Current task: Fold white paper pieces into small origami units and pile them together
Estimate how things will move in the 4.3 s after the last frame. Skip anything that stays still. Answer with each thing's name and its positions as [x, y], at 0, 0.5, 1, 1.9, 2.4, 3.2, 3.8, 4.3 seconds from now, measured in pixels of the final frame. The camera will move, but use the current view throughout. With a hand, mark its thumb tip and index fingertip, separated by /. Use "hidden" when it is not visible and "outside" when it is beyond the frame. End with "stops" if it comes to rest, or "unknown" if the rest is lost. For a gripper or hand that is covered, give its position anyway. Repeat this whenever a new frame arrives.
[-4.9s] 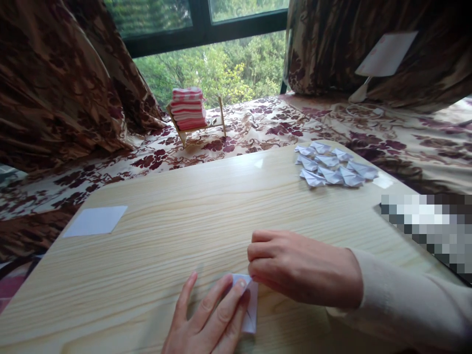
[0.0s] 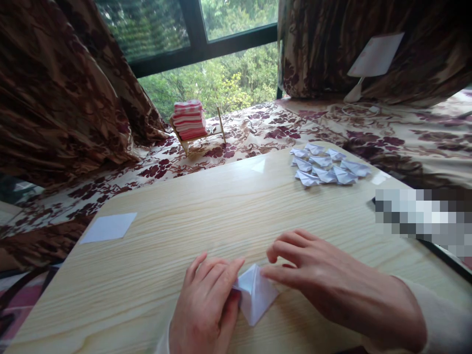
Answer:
white folded origami paper: [255, 293] [249, 298] [249, 289] [253, 283] [250, 285] [249, 288] [251, 293] [253, 297]
right hand: [279, 281]/[270, 289] [269, 309]/[264, 291] [264, 292]/[263, 288] [262, 262]/[264, 282] [261, 266]/[263, 283] [258, 268]/[264, 283] [256, 273]/[261, 291] [257, 286]/[262, 298]

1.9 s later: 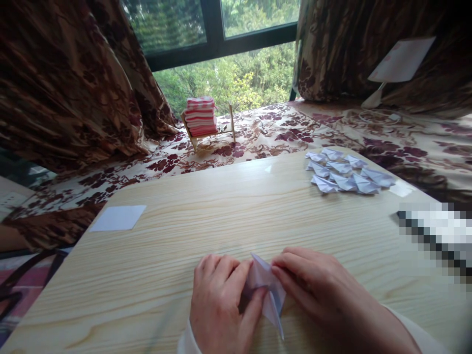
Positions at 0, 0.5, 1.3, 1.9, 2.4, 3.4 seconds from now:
white folded origami paper: [266, 290] [263, 291] [262, 295] [265, 301] [267, 305] [271, 305]
left hand: [258, 285]/[256, 267] [239, 273]/[247, 271] [242, 270]/[239, 287] [245, 278]/[251, 290] [254, 285]/[259, 282] [255, 300]/[261, 285]
right hand: [277, 268]/[279, 290] [275, 273]/[277, 291] [272, 274]/[278, 291] [270, 279]/[275, 299] [270, 293]/[276, 307] [280, 303]/[277, 297]

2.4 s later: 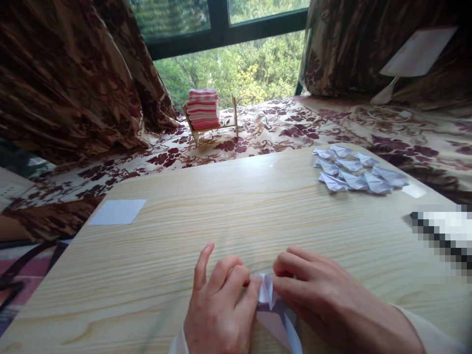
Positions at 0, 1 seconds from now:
left hand: [259, 287]/[264, 284] [259, 302]/[265, 286]
right hand: [275, 295]/[282, 310] [285, 305]/[282, 299]

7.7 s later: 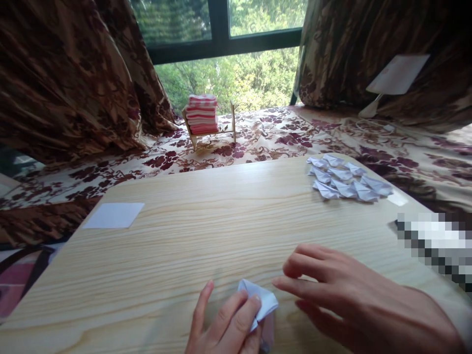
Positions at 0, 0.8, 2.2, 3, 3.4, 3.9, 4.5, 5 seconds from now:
white folded origami paper: [260, 306] [261, 302] [251, 304] [264, 289] [247, 215] [243, 223] [239, 222] [241, 225]
left hand: [260, 329]/[264, 325] [256, 322]/[263, 313] [242, 299]/[249, 301] [239, 283]/[238, 263] [251, 184]/[246, 199] [244, 206]/[253, 218] [233, 204]/[237, 209] [238, 208]/[243, 212]
right hand: [295, 302]/[286, 308] [284, 271]/[295, 288] [259, 288]/[268, 308] [256, 261]/[273, 281] [246, 198]/[261, 213] [239, 211]/[245, 227] [252, 206]/[247, 206] [245, 216]/[249, 219]

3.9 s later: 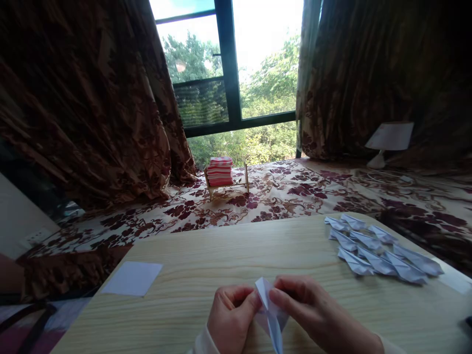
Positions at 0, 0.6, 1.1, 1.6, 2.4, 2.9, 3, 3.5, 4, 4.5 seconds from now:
white folded origami paper: [270, 312] [264, 305] [268, 312] [269, 311] [267, 311] [268, 311] [268, 311] [270, 312] [274, 317] [276, 320]
left hand: [270, 289]/[280, 303] [257, 282]/[261, 285] [263, 287]/[268, 291] [262, 287]/[266, 288] [263, 288]/[267, 289] [263, 288]/[267, 288] [263, 289]/[266, 289] [262, 289]/[267, 290] [269, 297]/[275, 300] [270, 297]/[284, 305]
right hand: [266, 296]/[272, 316] [278, 289]/[273, 288] [271, 302]/[276, 306] [275, 294]/[276, 307] [271, 297]/[275, 306] [272, 297]/[276, 306] [272, 296]/[276, 304] [275, 289]/[277, 306] [276, 296]/[276, 304] [278, 300]/[277, 306]

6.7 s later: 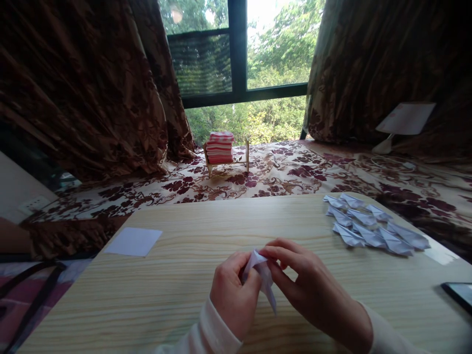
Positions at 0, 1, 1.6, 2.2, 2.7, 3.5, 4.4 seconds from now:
white folded origami paper: [263, 273] [265, 272] [265, 275] [266, 284] stops
left hand: [260, 266]/[271, 266] [259, 259]/[265, 269] [264, 259]/[265, 266] [262, 268]/[263, 276] [260, 275]/[265, 284] [264, 269]/[263, 281] [265, 276]/[274, 286]
right hand: [267, 263]/[256, 263] [266, 258]/[262, 271] [267, 263]/[262, 276] [272, 267]/[263, 267] [269, 272]/[266, 273] [267, 261]/[263, 267] [270, 270]/[278, 281]

